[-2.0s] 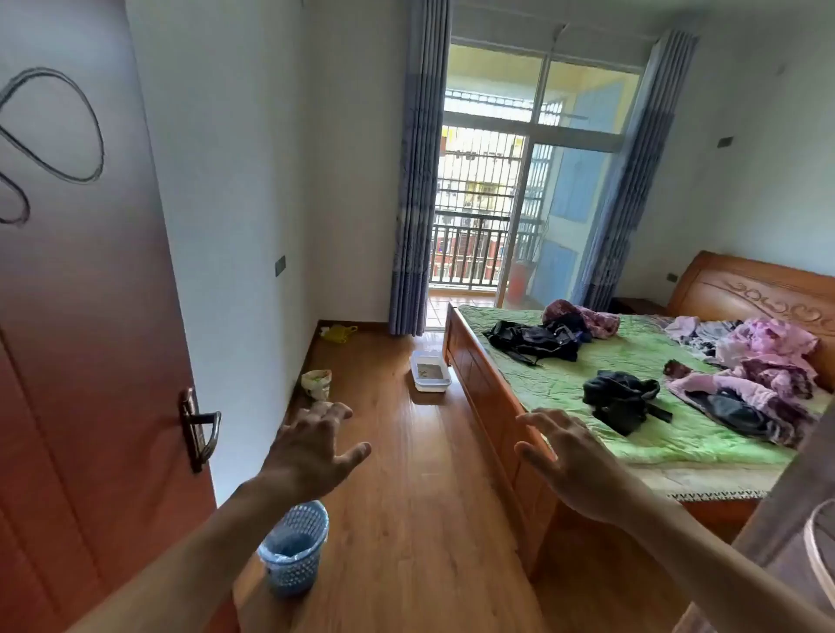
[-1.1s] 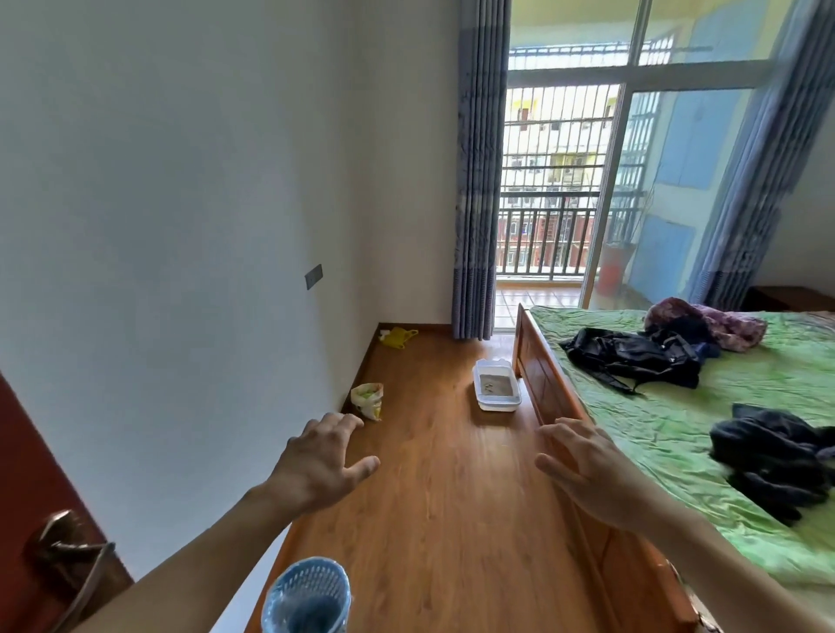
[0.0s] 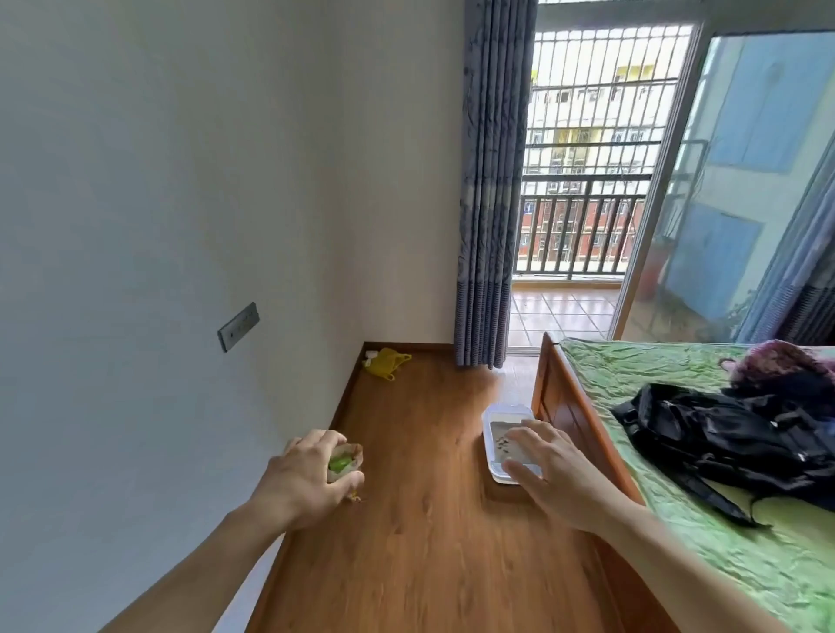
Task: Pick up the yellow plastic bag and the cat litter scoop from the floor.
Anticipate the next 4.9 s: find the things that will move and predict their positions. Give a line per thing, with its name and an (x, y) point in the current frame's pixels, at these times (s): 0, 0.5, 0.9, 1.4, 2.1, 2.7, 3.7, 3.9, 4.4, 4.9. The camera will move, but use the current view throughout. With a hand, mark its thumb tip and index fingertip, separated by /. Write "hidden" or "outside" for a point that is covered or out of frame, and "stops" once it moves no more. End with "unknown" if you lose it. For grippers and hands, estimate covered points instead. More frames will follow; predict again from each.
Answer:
left hand: (365, 469)/(347, 436) (388, 358)/(375, 347) (379, 312)/(370, 306) (386, 274)/(378, 270) (382, 252)/(376, 252) (371, 260)/(366, 262) (377, 332)/(373, 331) (380, 348)/(376, 348) (375, 364)/(371, 365) (371, 352)/(371, 355)
right hand: (505, 458)/(505, 431) (474, 350)/(475, 340) (441, 298)/(442, 293) (433, 267)/(435, 267) (417, 245)/(419, 245) (402, 252)/(403, 254) (401, 322)/(403, 325) (401, 336)/(403, 342) (404, 359)/(404, 361) (402, 348)/(401, 347)

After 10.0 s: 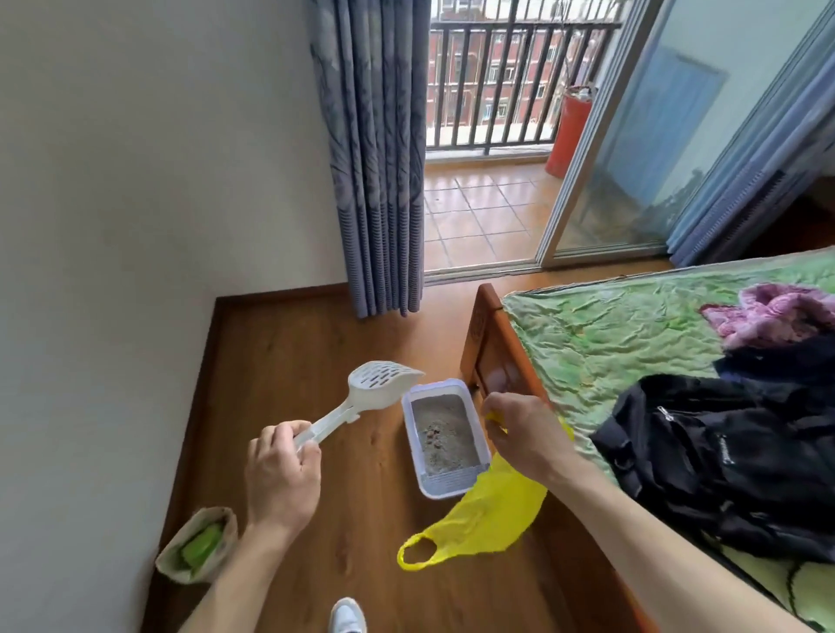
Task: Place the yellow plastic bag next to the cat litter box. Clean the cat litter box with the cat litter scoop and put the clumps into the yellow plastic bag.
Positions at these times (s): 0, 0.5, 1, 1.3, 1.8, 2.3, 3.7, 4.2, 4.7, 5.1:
yellow plastic bag: (493, 512) (465, 512) (371, 544) (359, 543) (388, 493) (347, 487) (361, 458) stops
white slotted litter scoop: (369, 390) (358, 375) (344, 388) (341, 400) (342, 409) (327, 405) (386, 427) (437, 440) (458, 434) (455, 452)
left hand: (307, 438)/(310, 432) (314, 408)/(316, 407) (310, 414)/(313, 413) (311, 424)/(312, 426) (312, 433)/(314, 433) (300, 430)/(300, 429) (359, 449)/(361, 449) (420, 476)/(427, 480) (431, 458)/(431, 458) (426, 456)/(423, 450)
right hand: (490, 422)/(486, 418) (441, 412)/(436, 407) (387, 420)/(379, 414) (377, 425)/(373, 422) (378, 427)/(371, 428) (352, 425)/(345, 424) (426, 439)/(426, 432) (427, 463)/(429, 467) (462, 454)/(462, 456) (465, 465)/(471, 467)

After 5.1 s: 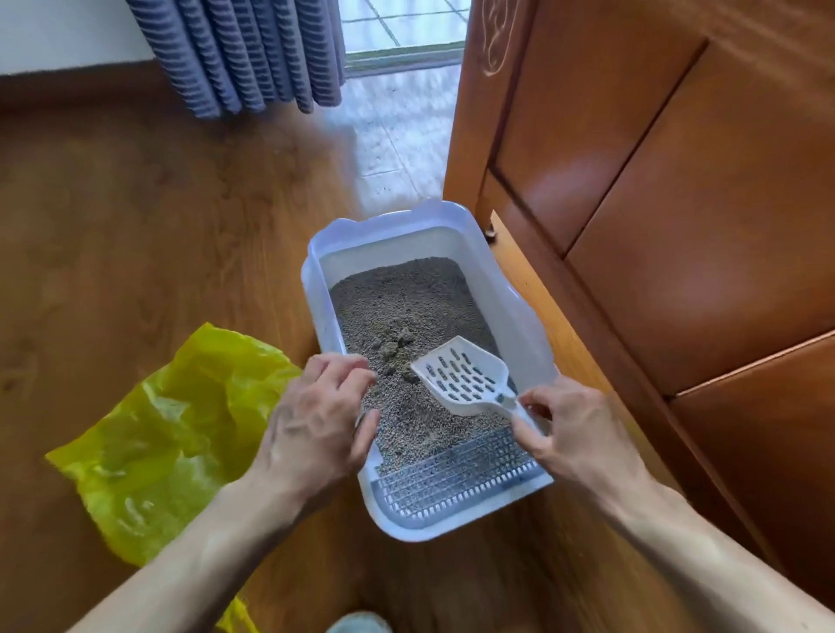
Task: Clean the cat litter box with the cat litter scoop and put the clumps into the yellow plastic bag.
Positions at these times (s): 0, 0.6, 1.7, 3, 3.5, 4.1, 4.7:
yellow plastic bag: (180, 437) (180, 437) (180, 437) (180, 437) (180, 437) (183, 435) (246, 515)
white slotted litter scoop: (470, 381) (447, 396) (425, 369) (437, 385) (413, 393) (421, 396) (369, 391)
bunch of grey litter clumps: (397, 352) (397, 352) (412, 353) (427, 373) (406, 379) (415, 381) (361, 368)
left hand: (376, 410)/(367, 390) (364, 409)/(346, 364) (361, 413)/(346, 367) (297, 457)/(272, 425) (258, 496)/(225, 460) (237, 472)/(226, 470) (243, 397)/(237, 406)
right hand: (511, 417)/(528, 421) (502, 413)/(506, 429) (464, 393)/(474, 404) (489, 415)/(494, 422) (467, 428)/(470, 429) (476, 435)/(478, 432) (448, 439)/(451, 429)

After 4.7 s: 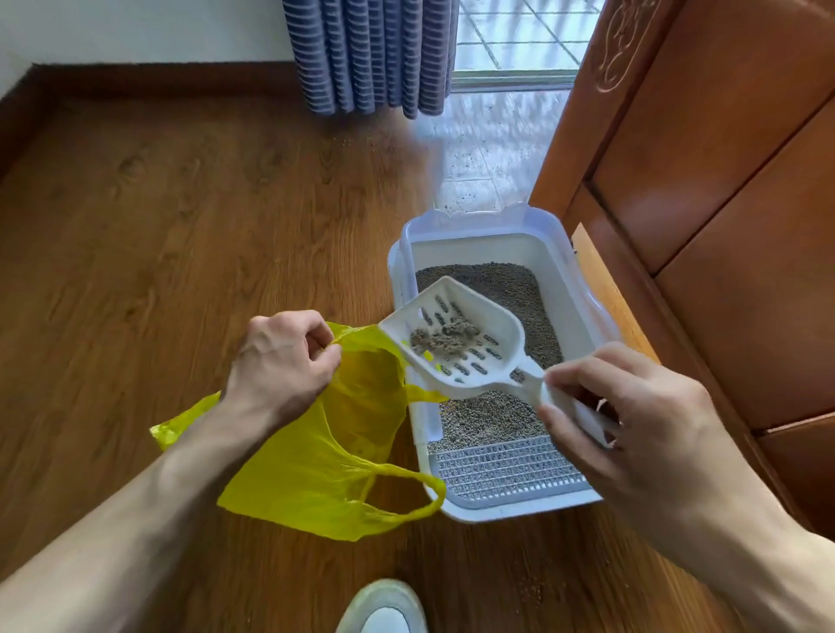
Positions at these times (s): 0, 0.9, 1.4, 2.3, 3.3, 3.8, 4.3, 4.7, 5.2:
yellow plastic bag: (320, 450) (226, 421) (307, 443) (351, 436) (369, 403) (372, 405) (373, 410) (365, 400) (360, 423)
white slotted litter scoop: (470, 345) (342, 389) (364, 401) (529, 376) (458, 343) (463, 342) (462, 341) (458, 338) (480, 353)
bunch of grey litter clumps: (445, 339) (319, 384) hidden hidden hidden hidden hidden hidden hidden
left hand: (337, 344)/(331, 350) (316, 340)/(314, 350) (341, 356)/(342, 365) (348, 346)/(349, 354) (353, 340)/(350, 345) (351, 346)/(353, 350) (344, 349)/(348, 352) (342, 346)/(344, 350) (341, 354)/(345, 357)
right hand: (542, 400)/(544, 393) (391, 407)/(396, 408) (443, 462)/(431, 449) (576, 402)/(591, 420) (482, 318)/(485, 328) (504, 335)/(502, 345) (489, 331)/(494, 330) (504, 324)/(493, 327) (537, 358)/(534, 364)

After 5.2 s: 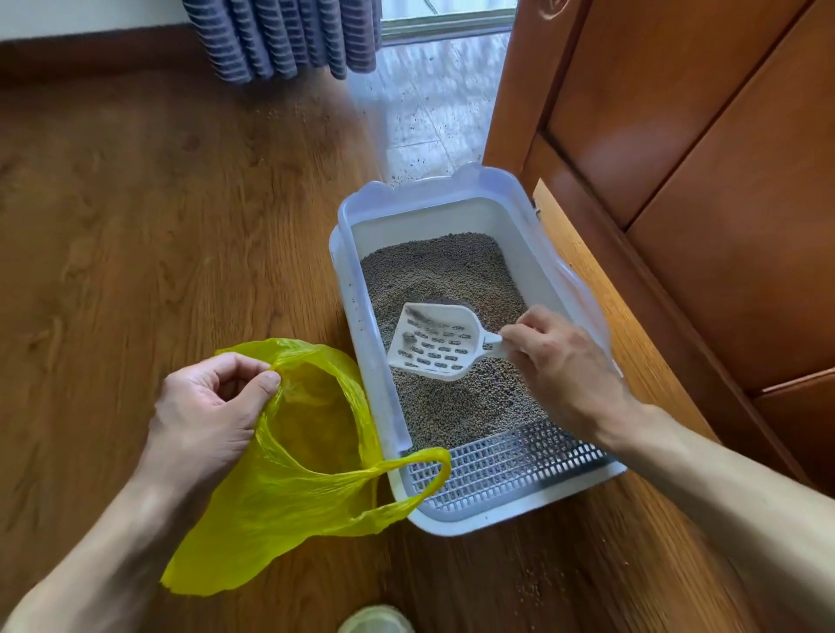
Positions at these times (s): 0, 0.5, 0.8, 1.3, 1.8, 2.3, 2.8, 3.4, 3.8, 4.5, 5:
yellow plastic bag: (280, 480) (288, 485) (291, 483) (260, 504) (261, 502) (292, 478) (308, 477) (290, 480) (290, 454) (285, 456) (302, 485)
white slotted litter scoop: (444, 342) (468, 338) (410, 392) (342, 443) (309, 429) (445, 373) (530, 384) (472, 344) (424, 304) (432, 303) (493, 330)
small grey litter clump: (410, 339) (445, 323) (407, 359) (320, 430) hidden hidden hidden hidden hidden hidden hidden
left hand: (276, 371)/(280, 375) (286, 378)/(290, 381) (273, 377)/(277, 383) (265, 379)/(269, 388) (258, 381)/(263, 388) (284, 363)/(290, 369) (318, 366)/(322, 372) (305, 369)/(311, 376) (298, 350)/(302, 358) (288, 353)/(292, 359) (317, 382)/(323, 388)
right hand: (507, 340)/(504, 346) (536, 351)/(537, 359) (500, 421)/(492, 401) (432, 453)/(428, 456) (396, 444)/(389, 450) (519, 400)/(519, 395) (587, 376)/(574, 378) (505, 335)/(513, 357) (452, 288)/(452, 299) (466, 317)/(474, 327) (539, 360)/(539, 360)

